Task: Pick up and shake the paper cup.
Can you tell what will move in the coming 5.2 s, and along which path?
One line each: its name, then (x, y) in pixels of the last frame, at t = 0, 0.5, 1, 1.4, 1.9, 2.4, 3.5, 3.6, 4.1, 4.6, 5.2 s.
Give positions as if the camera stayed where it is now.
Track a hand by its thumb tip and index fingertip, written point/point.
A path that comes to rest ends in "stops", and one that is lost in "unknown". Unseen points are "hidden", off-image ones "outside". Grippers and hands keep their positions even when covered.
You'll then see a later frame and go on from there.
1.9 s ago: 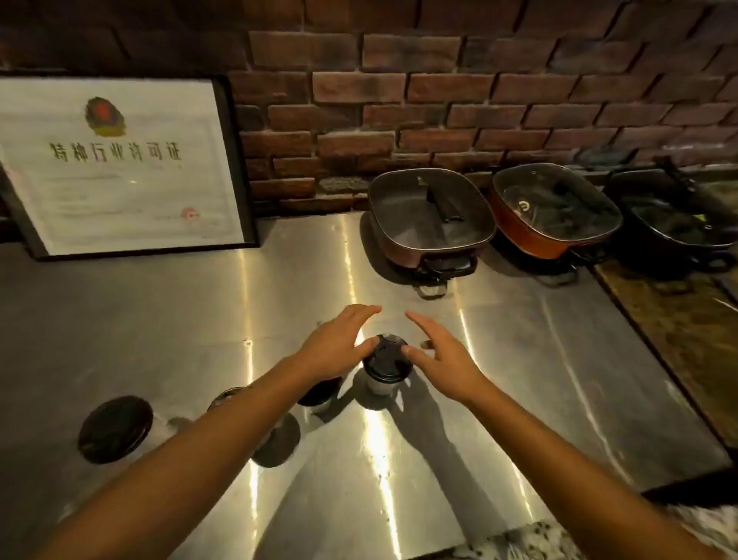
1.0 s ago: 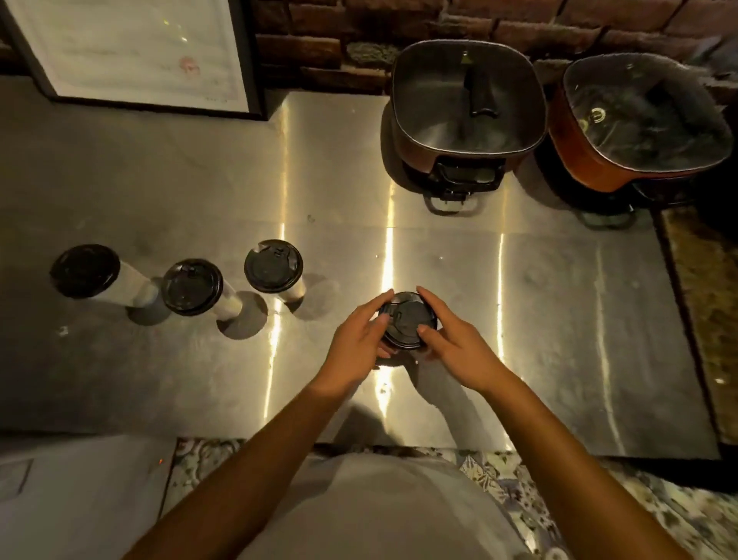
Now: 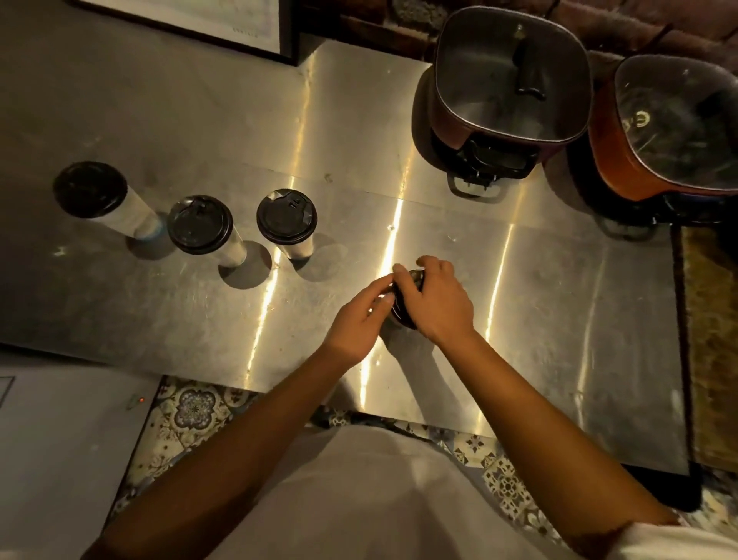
white paper cup with black lid: (405, 300) (423, 312) (298, 314) (227, 309) (217, 307) (266, 343) (235, 346) (254, 344) (276, 350) (265, 333) (258, 345)
left hand: (389, 295)/(396, 273) (379, 266)/(392, 267) (308, 321)/(299, 248) (224, 262)/(224, 241) (200, 195)/(214, 217) (268, 328)/(260, 284) (223, 282)/(229, 273) (247, 270)/(261, 272) (273, 331)/(272, 289) (254, 301)/(270, 248) (254, 258)/(279, 275)
right hand: (400, 266)/(415, 263) (469, 273)/(438, 271) (377, 248)/(352, 258) (335, 240)/(300, 257) (286, 312)/(340, 223) (367, 269)/(330, 261) (327, 306)/(335, 272) (308, 332)/(335, 275) (369, 288)/(343, 279) (349, 301)/(354, 261) (303, 346)/(334, 276)

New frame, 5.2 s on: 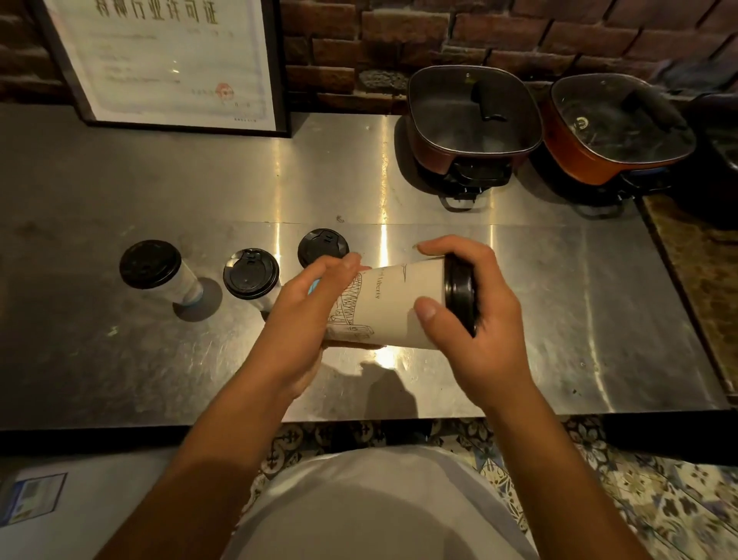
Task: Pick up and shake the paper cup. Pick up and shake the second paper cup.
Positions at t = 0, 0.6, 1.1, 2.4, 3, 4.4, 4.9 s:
white paper cup with black lid: (395, 303) (383, 305) (381, 290) (412, 297) (471, 257) (459, 270) (459, 270)
white paper cup with black lid: (324, 251) (324, 251) (324, 251) (324, 251) (324, 251) (324, 251) (282, 208)
left hand: (359, 254)/(370, 271) (321, 253)/(354, 264) (348, 257)/(359, 253) (368, 276)/(368, 240) (452, 247)/(454, 221) (310, 226)/(310, 208) (321, 234)/(329, 215)
right hand: (423, 301)/(428, 250) (401, 311)/(413, 251) (429, 253)/(419, 234) (401, 322)/(425, 246) (492, 268)/(495, 234) (419, 233)/(430, 197) (335, 250)/(339, 228)

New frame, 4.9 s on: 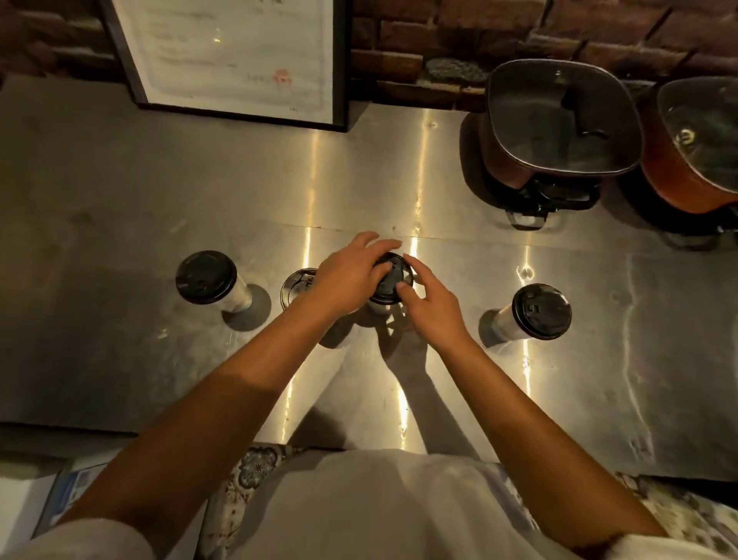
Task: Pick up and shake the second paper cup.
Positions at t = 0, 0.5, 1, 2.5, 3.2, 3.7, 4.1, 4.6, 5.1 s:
white paper cup with black lid: (389, 283) (423, 336) (423, 358) (493, 398) (355, 423) (379, 401) (401, 386) (390, 380) (381, 371)
left hand: (389, 262)/(397, 239) (406, 327)/(420, 303) (424, 350)/(423, 325) (466, 360)/(450, 337) (356, 434)/(335, 391) (349, 381)/(345, 358) (370, 369)/(362, 314) (341, 325)/(355, 323) (355, 375)/(347, 314)
right hand: (401, 280)/(405, 254) (446, 329)/(441, 299) (432, 324)/(419, 325) (541, 331)/(527, 297) (431, 321)/(387, 332) (451, 306)/(413, 329) (480, 323)/(443, 301) (450, 352)/(446, 296) (437, 293)/(404, 319)

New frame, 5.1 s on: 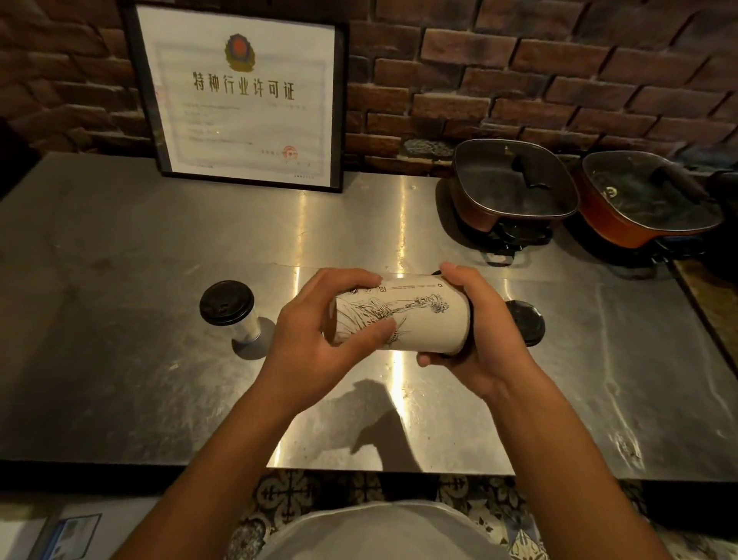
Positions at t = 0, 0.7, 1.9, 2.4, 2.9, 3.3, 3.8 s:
white paper cup with black lid: (402, 314) (392, 325) (407, 321) (414, 319) (413, 318) (400, 327) (392, 324)
left hand: (383, 318)/(375, 276) (375, 335)/(368, 279) (367, 314)/(366, 284) (370, 342)/(362, 275) (353, 343)/(350, 278) (335, 306)/(355, 302) (333, 313)/(346, 299)
right hand: (436, 266)/(414, 285) (430, 284)/(414, 302) (455, 282)/(429, 284) (462, 278)/(436, 281) (469, 281)/(445, 267) (435, 317)/(432, 266) (427, 314)/(425, 268)

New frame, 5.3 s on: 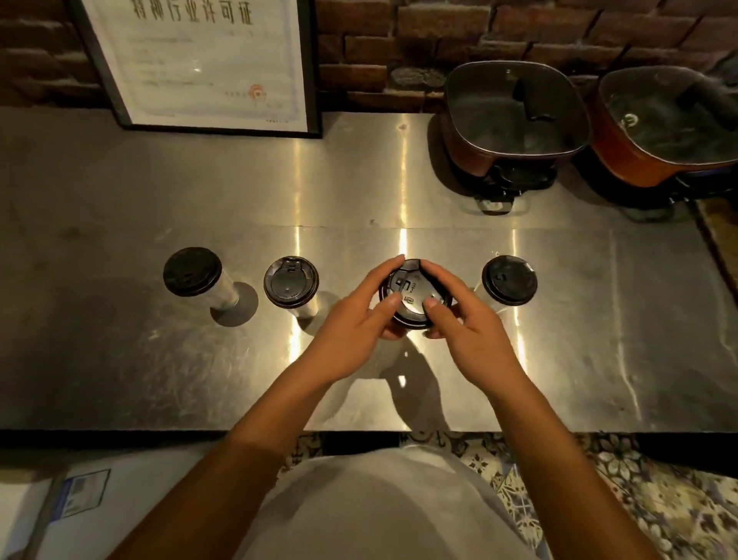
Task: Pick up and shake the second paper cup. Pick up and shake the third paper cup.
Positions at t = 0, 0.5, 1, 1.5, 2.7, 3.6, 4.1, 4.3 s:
white paper cup with black lid: (295, 289) (295, 289) (295, 289) (295, 289) (308, 327) (311, 326) (311, 306) (299, 280)
left hand: (395, 294)/(402, 256) (407, 279)/(409, 251) (395, 274)/(388, 235) (249, 281)/(247, 253) (289, 311)/(290, 288) (287, 315)/(295, 296) (274, 296)/(289, 284) (267, 266)/(277, 251)
right hand: (431, 298)/(426, 262) (432, 288)/(428, 258) (421, 281)/(439, 246) (326, 267)/(330, 229) (310, 289)/(312, 299) (303, 307)/(318, 289) (291, 324)/(321, 273) (305, 282)/(342, 235)

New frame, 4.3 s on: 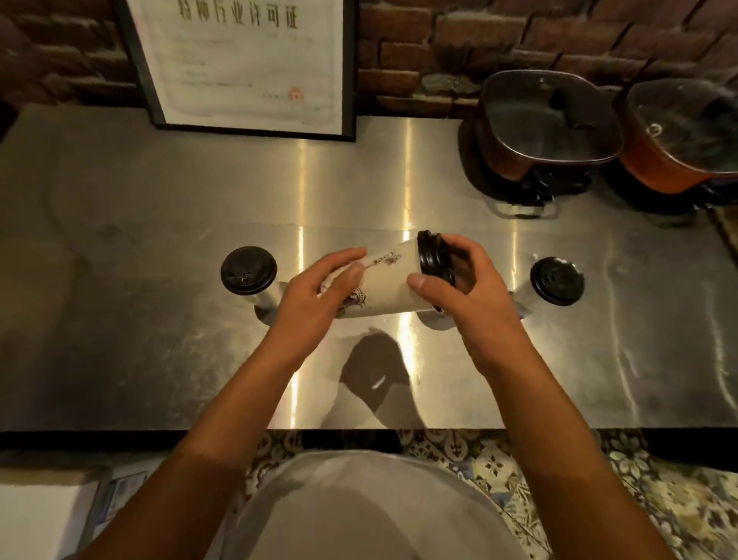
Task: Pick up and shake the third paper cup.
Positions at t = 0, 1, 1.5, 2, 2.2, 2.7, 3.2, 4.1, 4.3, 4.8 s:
white paper cup with black lid: (386, 277) (525, 289) (533, 271) (518, 285) (508, 305) (504, 309) (492, 315) (496, 322) (498, 319) (500, 317)
left hand: (356, 263)/(364, 249) (535, 298)/(523, 259) (530, 327)/(529, 234) (510, 302)/(490, 236) (504, 312)/(508, 273) (495, 303)/(481, 262) (445, 269)/(447, 277) (504, 317)/(500, 288) (461, 267)/(468, 271) (506, 306)/(501, 284)
right hand: (412, 278)/(437, 234) (606, 228)/(570, 208) (615, 209)/(566, 205) (602, 240)/(572, 211) (564, 248)/(524, 250) (565, 266)/(543, 254) (563, 307)/(558, 261) (548, 267)/(511, 263) (566, 296)/(551, 267) (542, 266)/(529, 263)

